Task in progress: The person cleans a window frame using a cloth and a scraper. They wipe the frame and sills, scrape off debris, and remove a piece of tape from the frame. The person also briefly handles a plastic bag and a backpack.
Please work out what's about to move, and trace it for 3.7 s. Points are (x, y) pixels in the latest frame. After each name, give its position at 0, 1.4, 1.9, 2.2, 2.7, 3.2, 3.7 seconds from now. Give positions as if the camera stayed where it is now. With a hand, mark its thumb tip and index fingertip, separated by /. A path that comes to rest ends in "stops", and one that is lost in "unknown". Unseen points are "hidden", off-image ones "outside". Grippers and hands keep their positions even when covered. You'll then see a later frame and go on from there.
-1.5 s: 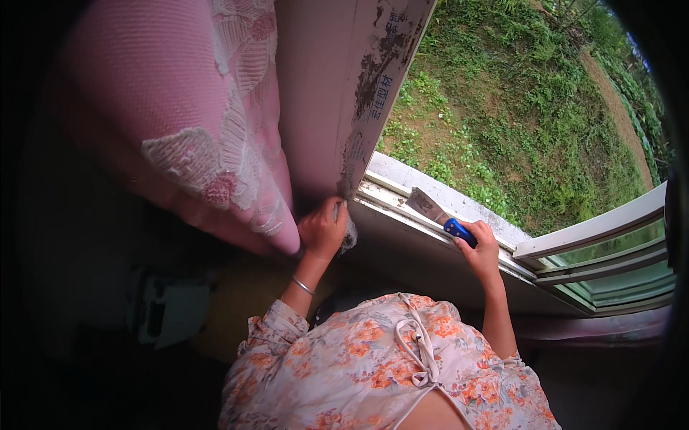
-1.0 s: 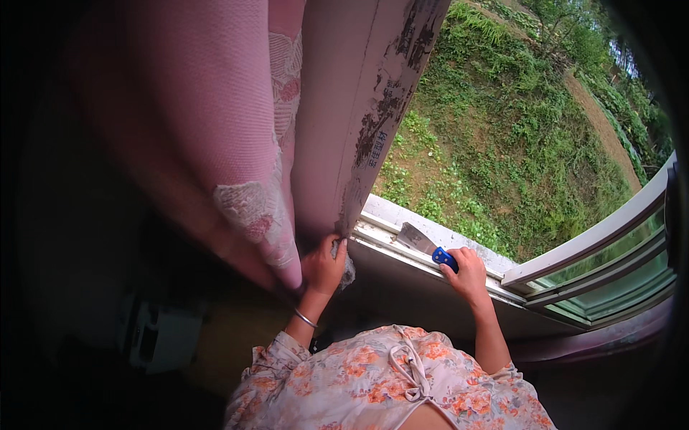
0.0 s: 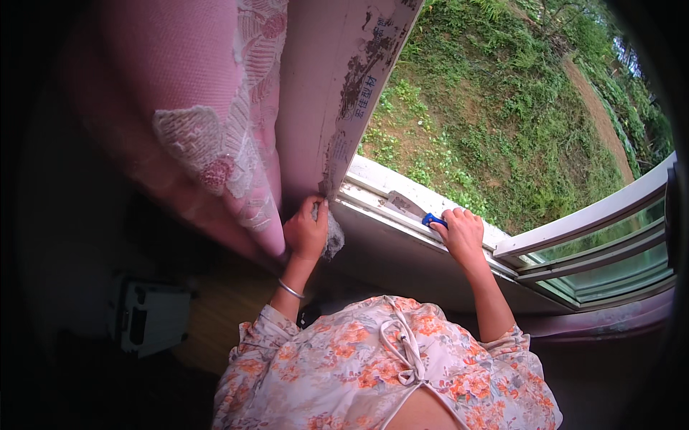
left hand: (325, 201)/(321, 200) (325, 209)/(320, 198) (328, 205)/(315, 193) (323, 200)/(309, 192) (320, 194)/(310, 179) (317, 185)/(313, 180) (318, 189)/(315, 191)
right hand: (434, 225)/(448, 222) (330, 207)/(331, 201) (329, 198)/(326, 189) (327, 197)/(323, 186) (325, 192)/(327, 183) (335, 184)/(333, 176) (348, 199)/(345, 191)

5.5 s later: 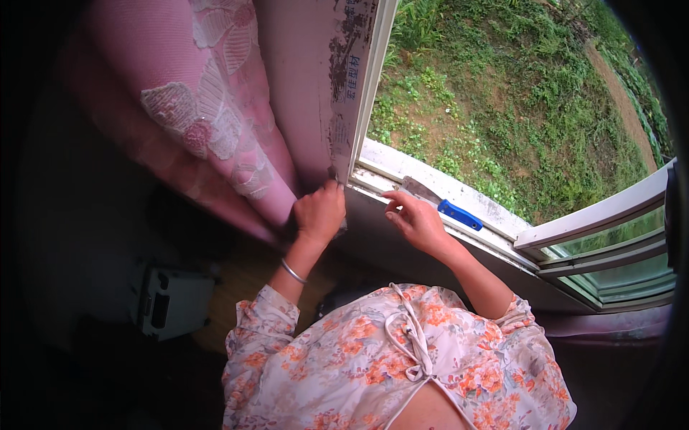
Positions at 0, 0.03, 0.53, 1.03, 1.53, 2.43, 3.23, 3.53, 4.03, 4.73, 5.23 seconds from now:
gray cleaning cloth: (342, 224) (343, 225) (299, 203) (331, 244) (347, 224) (342, 205) (312, 230) (310, 228) (282, 219) (269, 214) (270, 219)
short scrap of tape: hidden hidden hidden (323, 204) (420, 142) hidden hidden hidden hidden hidden hidden
pink curtain with lace flowers: (188, 113) (188, 113) (175, 94) (157, 110) (157, 110) (157, 110) (129, 127) (130, 125) (156, 86) (185, 60) (185, 60)
left hand: (340, 187)/(331, 192) (341, 187)/(332, 193) (282, 166)/(277, 174) (325, 209)/(322, 208) (343, 183)/(340, 180) (336, 167)/(332, 161) (302, 185)/(301, 173) (300, 186)/(301, 173) (288, 181)/(294, 171) (278, 177)/(286, 168) (278, 182)/(286, 172)
right hand: (396, 213)/(391, 194) (386, 219)/(380, 202) (343, 203)/(336, 201) (329, 202)/(323, 196) (423, 158)/(426, 148) (354, 193)/(352, 174) (345, 172)/(331, 162) (350, 181)/(341, 169) (349, 181)/(347, 168) (351, 161)/(343, 163) (360, 169)/(346, 173)

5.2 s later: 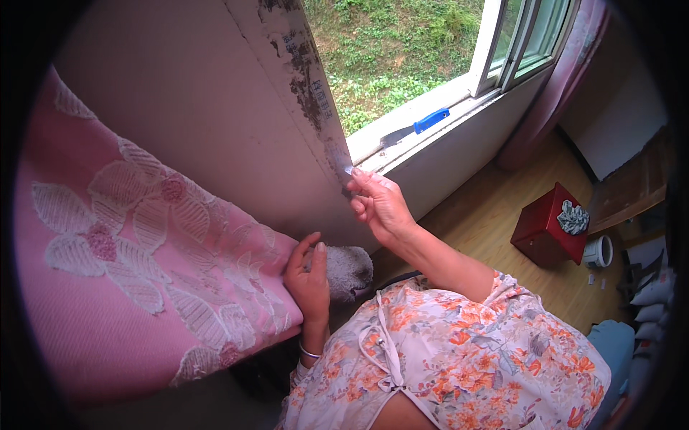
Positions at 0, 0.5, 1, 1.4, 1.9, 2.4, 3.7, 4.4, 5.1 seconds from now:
gray cleaning cloth: (349, 273) (350, 271) (351, 269) (353, 269) (353, 268) (358, 276) (357, 225) (352, 267) (432, 286)
long strip of printed tape: (323, 107) (320, 105) (322, 109) (321, 110) (326, 150) (306, 145) (300, 151) (248, 125) (186, 125)
pink curtain with lace flowers: (145, 263) (139, 253) (143, 247) (144, 242) (146, 239) (142, 223) (99, 183) (54, 206) hidden
left hand: (320, 247)/(315, 235) (322, 244)/(319, 234) (324, 242)/(322, 233) (325, 242)/(323, 232) (327, 241)/(325, 232) (331, 233)/(325, 220) (299, 183)/(288, 154) (274, 241)/(259, 203) (346, 338)/(320, 295)
right hand: (359, 168)/(353, 182) (347, 167)/(348, 175) (349, 184)/(355, 183) (339, 166)/(349, 173) (316, 188)/(327, 192) (284, 218)/(304, 221) (286, 91)/(302, 123) (235, 133)/(257, 153) (257, 306)/(318, 245)

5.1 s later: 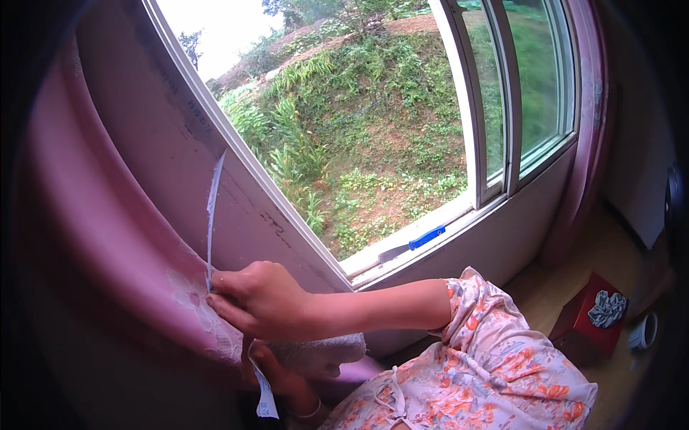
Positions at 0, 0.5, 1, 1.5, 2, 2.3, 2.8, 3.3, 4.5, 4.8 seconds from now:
gray cleaning cloth: (325, 353) (394, 381) (430, 368) (427, 335) (409, 305) (409, 298) (426, 293) (465, 287) (629, 335) hidden
long strip of printed tape: (211, 263) (277, 310) (399, 329) (423, 219) (402, 195) (434, 212) (418, 219) hidden hidden hidden
pink curtain with lace flowers: (124, 247) (305, 268) (305, 268) (305, 268) (305, 268) (305, 268) (305, 268) (305, 268) hidden hidden
left hand: (256, 345)/(262, 330) (328, 388)/(326, 380) (405, 345)/(398, 341) (408, 310)/(405, 300) (398, 287)/(399, 281) (401, 285)/(402, 279) (424, 281)/(426, 274) (466, 269)/(470, 262) (618, 323)/(618, 317) (638, 332)/(640, 330)
right hand: (211, 298)/(231, 296) (303, 378)/(316, 363) (413, 286)/(416, 290) (439, 198)/(436, 200) (423, 192)/(415, 184) (445, 206)/(444, 208) (435, 216)/(435, 207) (485, 248)/(483, 245) (643, 327)/(640, 329) unknown

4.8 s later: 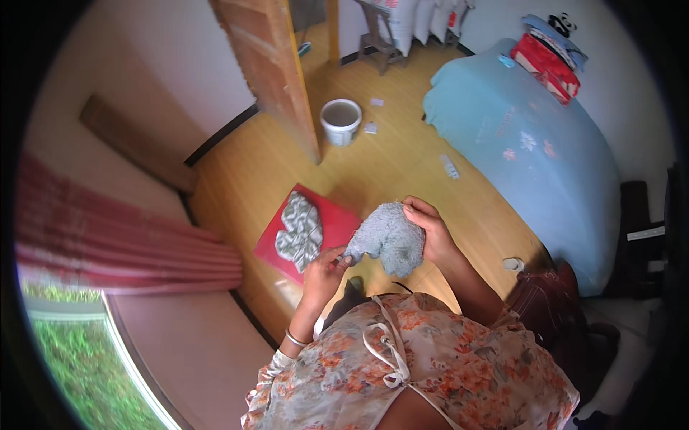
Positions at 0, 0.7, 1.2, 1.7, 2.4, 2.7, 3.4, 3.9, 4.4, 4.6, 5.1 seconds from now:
gray cleaning cloth: (389, 238) (420, 118) (395, 66) (374, 28) (316, 4) (291, 4) (250, 8) outside (266, 3) (273, 6) (273, 5)
left hand: (350, 260)/(347, 248) (394, 124)/(394, 127) (383, 63)/(383, 67) (367, 26)/(366, 27) (310, 10)/(308, 12) outside (243, 10)/(248, 11) outside/(245, 0) (257, 6)/(256, 7) (265, 7)/(267, 8) (267, 1)/(268, 2)
right hand: (405, 208)/(402, 213) (432, 112)/(429, 108) (407, 70)/(409, 72) (379, 26)/(379, 27) outside (293, 8)/(292, 11) (253, 4)/(252, 7) outside outside (282, 3)/(283, 4) (286, 6)/(286, 7)

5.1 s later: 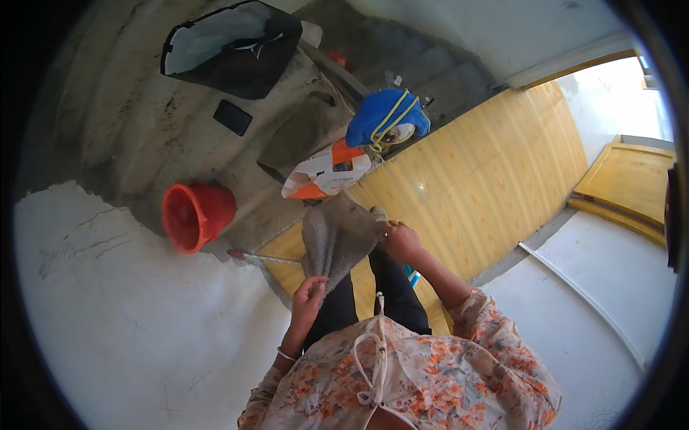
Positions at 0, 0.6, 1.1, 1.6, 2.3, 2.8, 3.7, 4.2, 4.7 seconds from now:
gray cleaning cloth: (338, 236) (335, 245) (317, 197) hidden hidden hidden hidden hidden hidden
orange and white plastic bag: (327, 171) (327, 171) (329, 169) (338, 178) (330, 181) (332, 183) (336, 187) (338, 192) (342, 185)
left hand: (323, 284)/(326, 280) (322, 251)/(321, 245) (317, 200)/(306, 186) (318, 209)/(317, 208) (310, 207)/(309, 206) (309, 197)/(310, 192) (307, 203)/(308, 199) stops
right hand: (383, 239)/(383, 230) (352, 191)/(350, 180) (338, 176)/(337, 171) (339, 182)/(340, 178) (326, 163)/(329, 158) (311, 180)/(312, 173) (320, 186)/(318, 177) (324, 181)/(320, 171) (329, 165)/(324, 158)

